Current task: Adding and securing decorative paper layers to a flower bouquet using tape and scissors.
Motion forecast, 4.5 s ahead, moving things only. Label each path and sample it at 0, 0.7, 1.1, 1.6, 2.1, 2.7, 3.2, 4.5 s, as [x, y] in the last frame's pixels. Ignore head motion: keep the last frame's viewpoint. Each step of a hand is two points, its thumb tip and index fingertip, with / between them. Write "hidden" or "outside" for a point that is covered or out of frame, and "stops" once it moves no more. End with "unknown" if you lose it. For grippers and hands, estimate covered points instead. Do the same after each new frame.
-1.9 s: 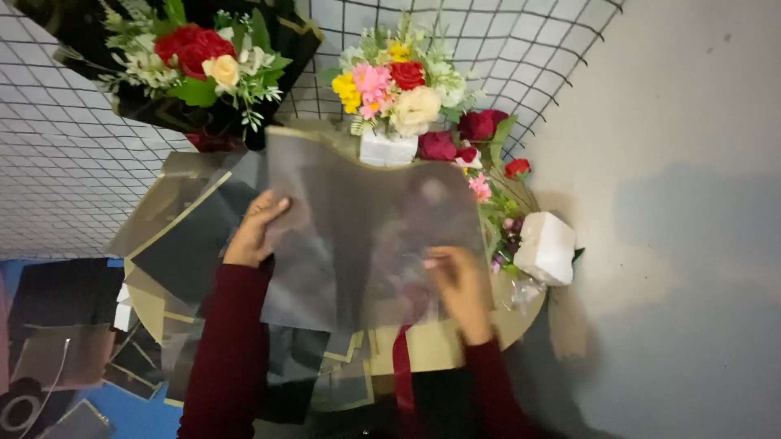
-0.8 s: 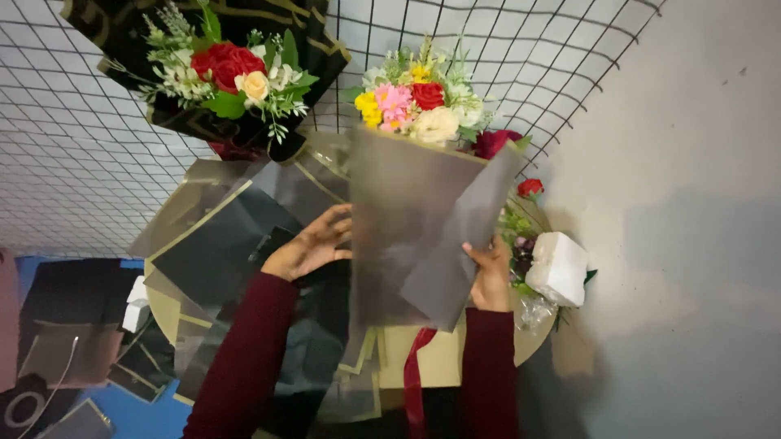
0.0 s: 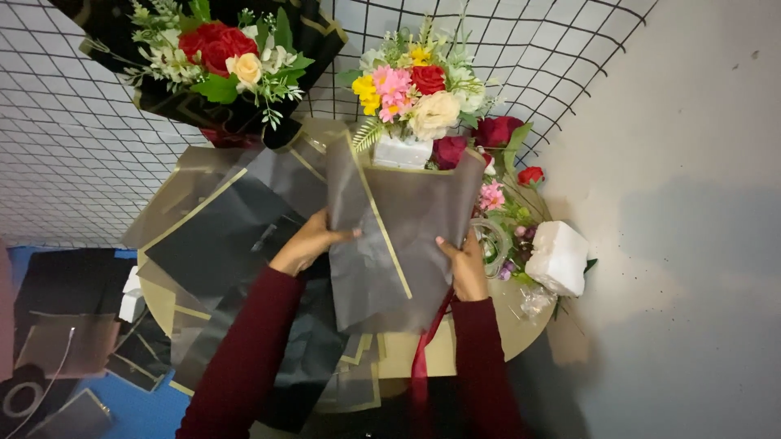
translucent gray wrapping sheet with gold border: [398, 244] [389, 252] [380, 248] [380, 253] [374, 248] stops
left hand: [364, 234]/[347, 207] [353, 245]/[321, 205] [343, 244]/[311, 192] [356, 253]/[344, 212] [350, 251]/[328, 210] [379, 281]/[380, 235] [375, 289]/[376, 239] [389, 287]/[384, 234]
right hand: [433, 237]/[458, 216] [427, 248]/[462, 214] [365, 291]/[388, 239] [365, 297]/[390, 247] [367, 290]/[391, 243] [373, 302]/[389, 244] [374, 304]/[394, 245] [392, 310]/[391, 264]

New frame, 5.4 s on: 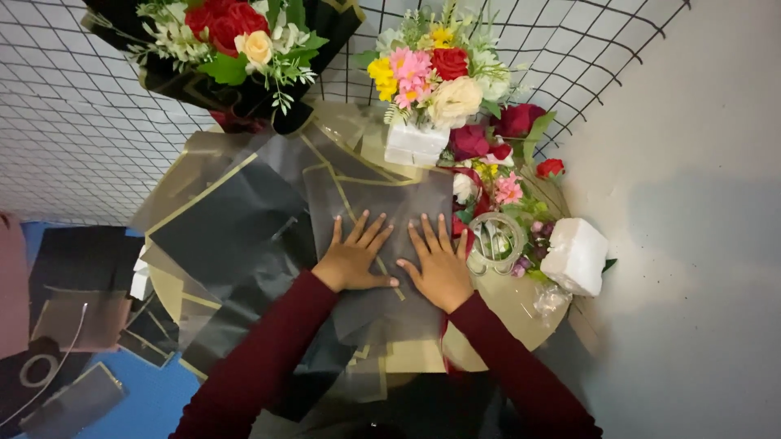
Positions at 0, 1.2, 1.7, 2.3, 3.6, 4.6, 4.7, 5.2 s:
translucent gray wrapping sheet with gold border: [383, 248] [373, 239] [372, 232] [381, 214] stops
roll of clear tape: [495, 241] [495, 241] [491, 237] [470, 182] [489, 154] [489, 159] [490, 159] [477, 160]
left hand: [399, 285]/[391, 230] [393, 275]/[383, 220] [391, 266]/[379, 215] [432, 188]/[446, 175] [449, 223]/[486, 199] [445, 210]/[473, 212] [460, 207]/[474, 210] [443, 198]/[463, 212]
right hand: [398, 261]/[410, 228] [590, 201]/[585, 186] [466, 259]/[492, 209] [440, 231]/[473, 131] [442, 232]/[496, 130] [440, 219]/[513, 118] [444, 211]/[505, 117] [435, 200]/[472, 141]

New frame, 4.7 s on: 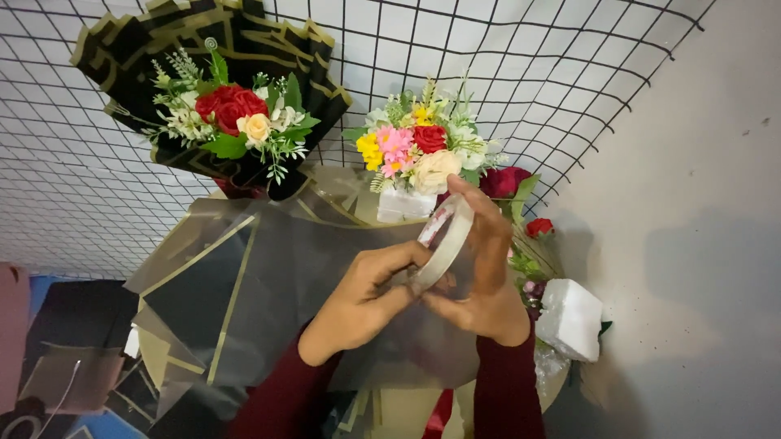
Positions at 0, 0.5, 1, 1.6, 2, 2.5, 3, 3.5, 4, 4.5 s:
roll of clear tape: [443, 244] [434, 243] [423, 244] [425, 245] [427, 242] [418, 244] [405, 248] [404, 247] [407, 246] [409, 243]
left hand: [429, 281]/[443, 284] [413, 272]/[434, 285] [407, 268]/[430, 289] [418, 272]/[434, 287] [414, 267]/[434, 286] [402, 269]/[424, 297] [395, 262]/[422, 300] [399, 266]/[422, 296] [402, 270]/[430, 287] [405, 270]/[423, 288]
right hand: [416, 283]/[465, 200] [410, 271]/[436, 221] [406, 271]/[423, 230] [402, 274]/[430, 219] [407, 269]/[431, 215] [407, 264]/[415, 234] [397, 269]/[398, 244] [399, 268]/[406, 231] [387, 271]/[403, 224] [391, 269]/[404, 222]

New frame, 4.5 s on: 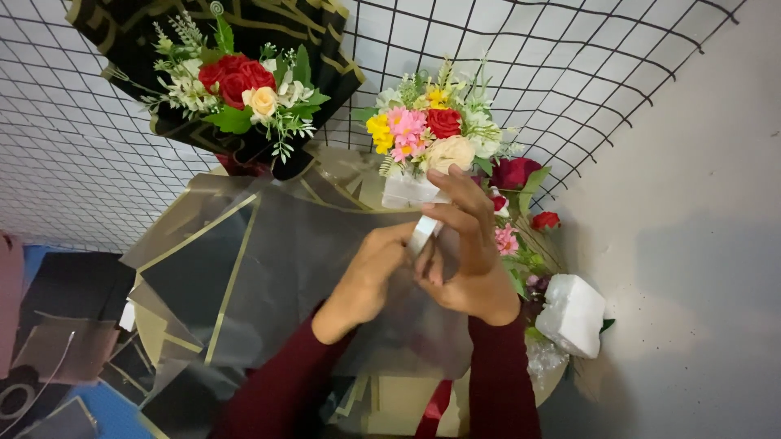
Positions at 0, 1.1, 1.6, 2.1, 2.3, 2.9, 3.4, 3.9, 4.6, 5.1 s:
roll of clear tape: [426, 232] [423, 231] [434, 225] [436, 230] [438, 226] stops
left hand: [417, 259]/[436, 279] [422, 259]/[425, 280] [434, 242]/[444, 273] [444, 261]/[454, 242] [421, 232]/[433, 245] [431, 245]/[436, 219] [423, 231]/[427, 224] [420, 233]/[423, 220] [422, 235]/[421, 228] [418, 229]/[422, 219]
right hand: [400, 257]/[418, 209] [395, 255]/[413, 208] [411, 247]/[423, 205] [413, 253]/[431, 204] [424, 246]/[429, 204] [427, 249]/[433, 203] [430, 245]/[435, 198] [430, 250]/[434, 194] [426, 256]/[426, 198] [432, 249]/[432, 188]

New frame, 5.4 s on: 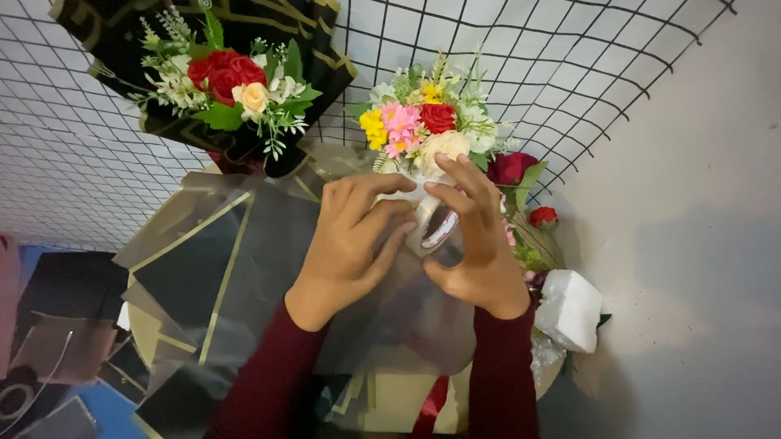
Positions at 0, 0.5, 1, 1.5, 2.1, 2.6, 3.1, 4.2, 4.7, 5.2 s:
roll of clear tape: [434, 219] [436, 216] [434, 217] [427, 223] [427, 225] [408, 235] [395, 252] [388, 261] [384, 268] [388, 276]
left hand: [412, 220]/[413, 217] [404, 217]/[406, 188] [413, 215]/[416, 205] [415, 218]/[407, 220] [417, 222]/[420, 196] [404, 213]/[409, 214] [405, 201]/[411, 198] [394, 198]/[396, 205] [399, 222]/[397, 225] [398, 246]/[397, 247]
right hand: [426, 249]/[422, 186] [425, 245]/[431, 174] [420, 241]/[428, 174] [403, 265]/[421, 180] [410, 272]/[432, 177] [394, 288]/[409, 190] [389, 291]/[416, 169] [385, 267]/[399, 203] [362, 277]/[373, 227] [409, 271]/[410, 233]

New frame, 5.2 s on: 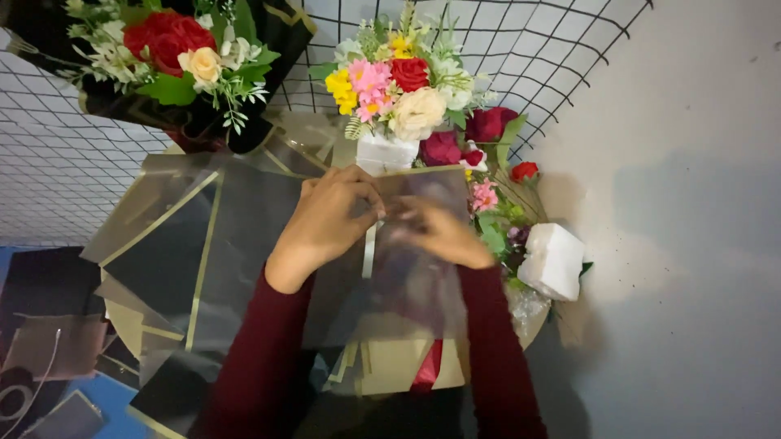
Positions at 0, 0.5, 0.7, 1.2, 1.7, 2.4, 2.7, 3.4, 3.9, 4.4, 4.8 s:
roll of clear tape: [370, 248] [369, 252] [365, 250] [366, 247] [360, 241] [363, 247] [363, 246] [365, 246] [366, 245] [348, 248] [348, 248]
silver metal scissors: hidden [473, 253] [470, 250] [546, 266] [452, 254] [423, 225] [421, 223] [419, 222] [418, 220] [388, 229] [378, 236]
left hand: [377, 216]/[376, 218] [379, 214]/[378, 217] [379, 213]/[376, 216] [374, 212]/[375, 208] [361, 201]/[365, 197] [365, 203]/[372, 203] [371, 192]/[375, 199] [377, 180]/[373, 195] [373, 184]/[374, 185] [482, 278]/[488, 260] [481, 267]/[486, 253]
right hand: [392, 240]/[390, 202] [466, 269]/[477, 261] [461, 267]/[483, 245] [549, 302]/[575, 248] [431, 263]/[448, 233] [419, 266]/[425, 220] [418, 268]/[423, 221] [422, 265]/[416, 222] [421, 260]/[413, 223] [434, 226]/[428, 208] [416, 234]/[412, 210]

